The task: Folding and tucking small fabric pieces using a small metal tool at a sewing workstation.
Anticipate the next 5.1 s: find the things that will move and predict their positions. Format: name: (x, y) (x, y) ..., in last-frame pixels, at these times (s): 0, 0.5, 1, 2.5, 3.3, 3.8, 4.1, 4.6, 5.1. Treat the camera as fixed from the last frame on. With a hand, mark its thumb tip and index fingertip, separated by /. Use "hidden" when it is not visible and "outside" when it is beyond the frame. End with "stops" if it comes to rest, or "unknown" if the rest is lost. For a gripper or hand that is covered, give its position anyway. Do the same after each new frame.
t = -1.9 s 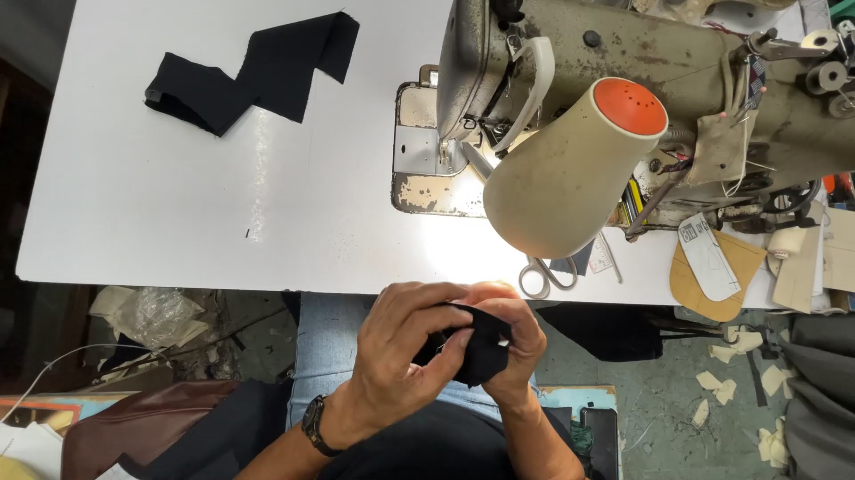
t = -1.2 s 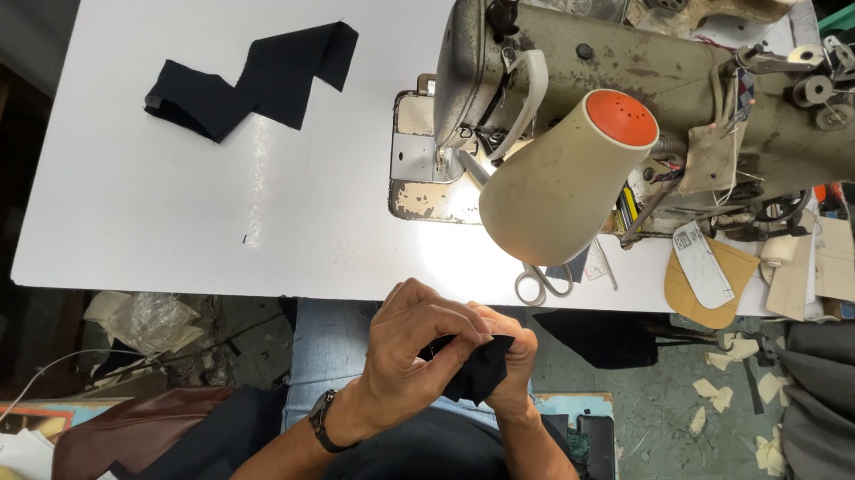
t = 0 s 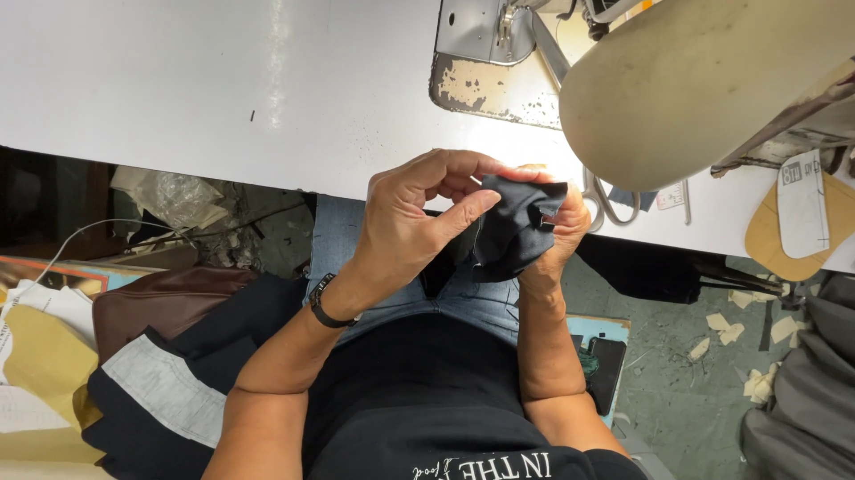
small black fabric piece with grey backing: (514, 228) (516, 235) (519, 241) (526, 231) (529, 225) (534, 231) (525, 223) (523, 219) (516, 225)
left hand: (496, 195)/(499, 174) (494, 204)/(495, 185) (491, 206)/(495, 196) (481, 201)/(483, 192) (499, 199)/(503, 177) (505, 212)/(500, 188) (496, 203)/(492, 176) (503, 238)/(501, 175) (487, 202)/(492, 199)
right hand: (512, 194)/(513, 177) (528, 206)/(530, 192) (529, 207)/(525, 196) (548, 206)/(519, 186) (555, 204)/(526, 186) (544, 210)/(523, 191) (533, 214)/(518, 194) (508, 206)/(502, 186) (490, 199)/(496, 179)

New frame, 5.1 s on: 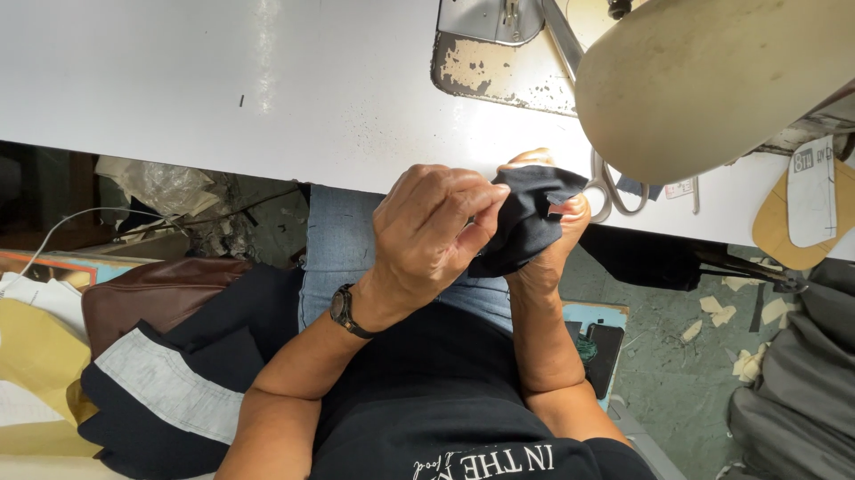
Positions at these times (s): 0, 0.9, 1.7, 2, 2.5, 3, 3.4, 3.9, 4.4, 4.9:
small black fabric piece with grey backing: (525, 217) (515, 237) (485, 230) (481, 188) (493, 197) (474, 206) (466, 214) (451, 225) (478, 203) (468, 203)
left hand: (496, 194)/(503, 192) (497, 195)/(496, 187) (470, 162)/(470, 161) (441, 134)/(441, 138) (432, 142)/(441, 140) (476, 203)/(472, 187) (474, 201)/(472, 198) (457, 187)/(468, 196) (473, 195)/(481, 190) (480, 201)/(479, 184)
right hand: (498, 189)/(503, 168) (518, 199)/(517, 159) (521, 209)/(520, 152) (507, 256)/(531, 168) (504, 207)/(534, 204) (501, 192)/(517, 166) (474, 199)/(489, 183) (485, 191)/(471, 198) (514, 198)/(495, 178) (487, 190)/(499, 181)

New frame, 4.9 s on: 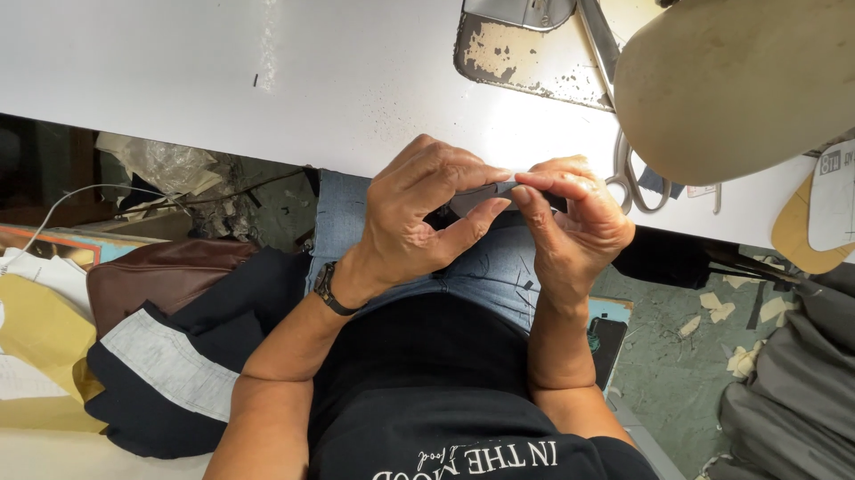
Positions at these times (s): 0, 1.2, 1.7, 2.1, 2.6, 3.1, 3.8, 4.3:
small black fabric piece with grey backing: (492, 196) (465, 123) (466, 128) (475, 130) (458, 145) (449, 106) (465, 90) (461, 83)
left hand: (506, 195)/(507, 177) (458, 66)/(464, 61) (456, 66)/(460, 60) (472, 274)/(475, 268) (456, 284)/(452, 283) (479, 238)/(475, 235) (460, 89)/(457, 45) (440, 72)/(448, 76)
right hand: (510, 183)/(523, 173) (487, 86)/(494, 86) (477, 81)/(487, 74) (502, 73)/(510, 67) (472, 97)/(483, 90) (464, 53)/(476, 54) (479, 83)/(486, 80) (475, 94)/(469, 81)

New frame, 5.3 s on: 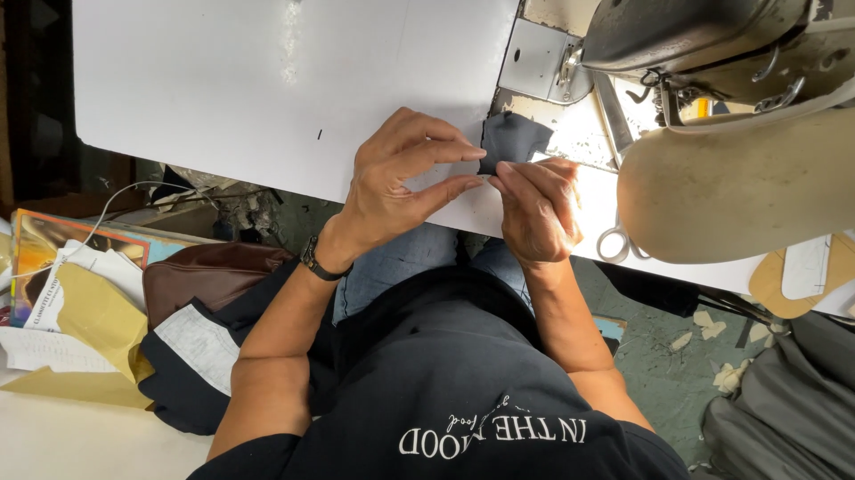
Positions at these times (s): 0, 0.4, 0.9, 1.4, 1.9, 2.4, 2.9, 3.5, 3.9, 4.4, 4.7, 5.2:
small black fabric piece with grey backing: (510, 145) (516, 139) (563, 160) (569, 164) (564, 161) (558, 163) (554, 164) (523, 173) (513, 161) (523, 139) (532, 133) (514, 172)
left hand: (479, 172)/(480, 153) (494, 165)/(498, 143) (534, 185)/(536, 175) (538, 180)/(535, 184) (527, 176)/(525, 188) (532, 191)/(533, 192) (526, 187)/(525, 192) (507, 183)/(500, 191) (504, 170)/(504, 175) (519, 155)/(528, 157) (507, 190)/(541, 161) (510, 165)/(507, 164)
right hand: (495, 168)/(500, 169) (502, 161)/(508, 157) (546, 180)/(552, 177) (545, 186)/(552, 185) (544, 196)/(547, 195) (539, 198)/(542, 194) (535, 199)/(537, 193) (515, 195)/(519, 193) (523, 180)/(522, 177) (533, 158)/(530, 152) (535, 154)/(536, 148) (517, 169)/(522, 167)

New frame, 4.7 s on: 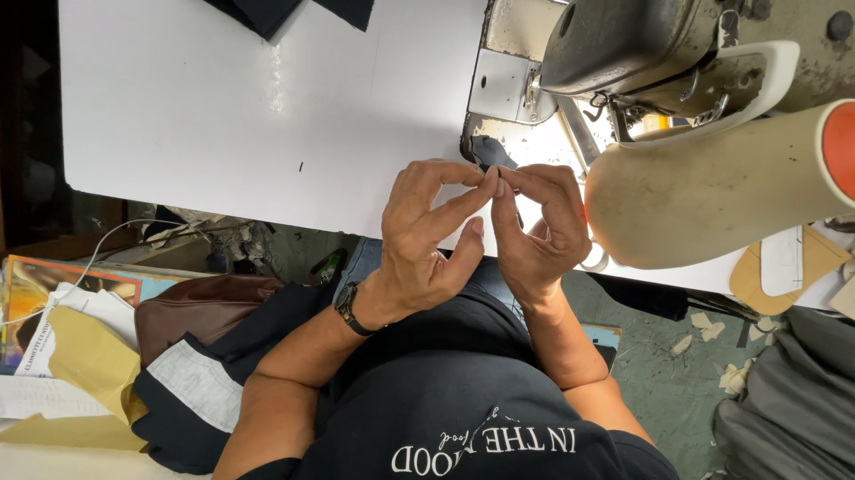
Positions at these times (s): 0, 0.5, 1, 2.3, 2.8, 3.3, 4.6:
small black fabric piece with grey backing: (493, 159) (478, 195) (463, 199) (413, 159) (429, 167) (421, 167) (478, 171)
left hand: (473, 213)/(501, 184) (473, 189)/(470, 189) (459, 197)/(450, 203) (373, 130)/(373, 130) (395, 147)/(390, 145) (385, 145)/(380, 141) (449, 200)/(449, 198)
right hand: (499, 176)/(499, 171) (483, 192)/(487, 190) (466, 197)/(480, 185) (447, 180)/(453, 162) (438, 199)/(456, 185) (425, 208)/(440, 192) (482, 203)/(484, 181)

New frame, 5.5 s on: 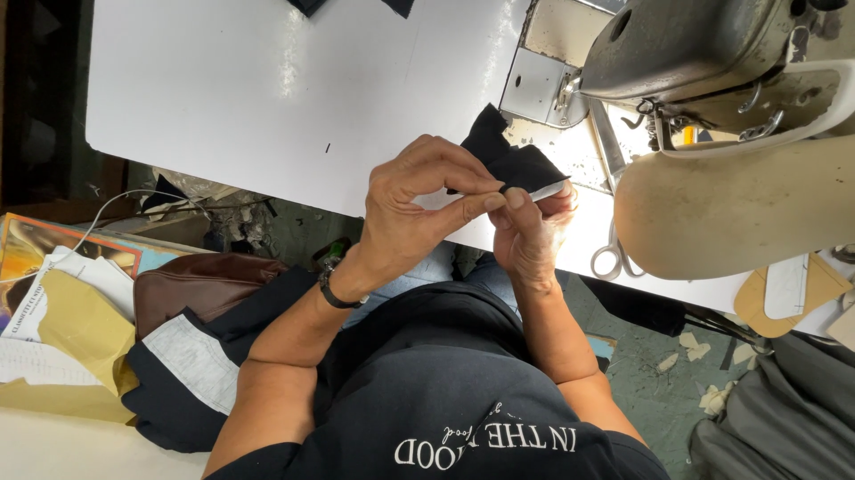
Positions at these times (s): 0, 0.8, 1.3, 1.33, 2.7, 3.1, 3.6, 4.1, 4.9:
small black fabric piece with grey backing: (514, 163) (519, 167) (519, 175) (519, 175) (514, 149) (486, 147) (470, 164) (486, 168) (524, 176)
left hand: (498, 197)/(498, 191) (490, 182)/(496, 189) (499, 175)/(515, 163) (499, 176)/(514, 164) (502, 200)/(497, 153) (473, 163)/(454, 144) (464, 137)/(469, 136) (474, 159)/(475, 139) (519, 145)/(526, 109)
right hand: (504, 198)/(522, 188) (492, 199)/(513, 186) (486, 205)/(514, 181) (486, 204)/(514, 180) (524, 145)/(534, 140) (531, 177)/(520, 161) (489, 188)/(547, 131) (516, 157)/(502, 147) (500, 144)/(543, 116)

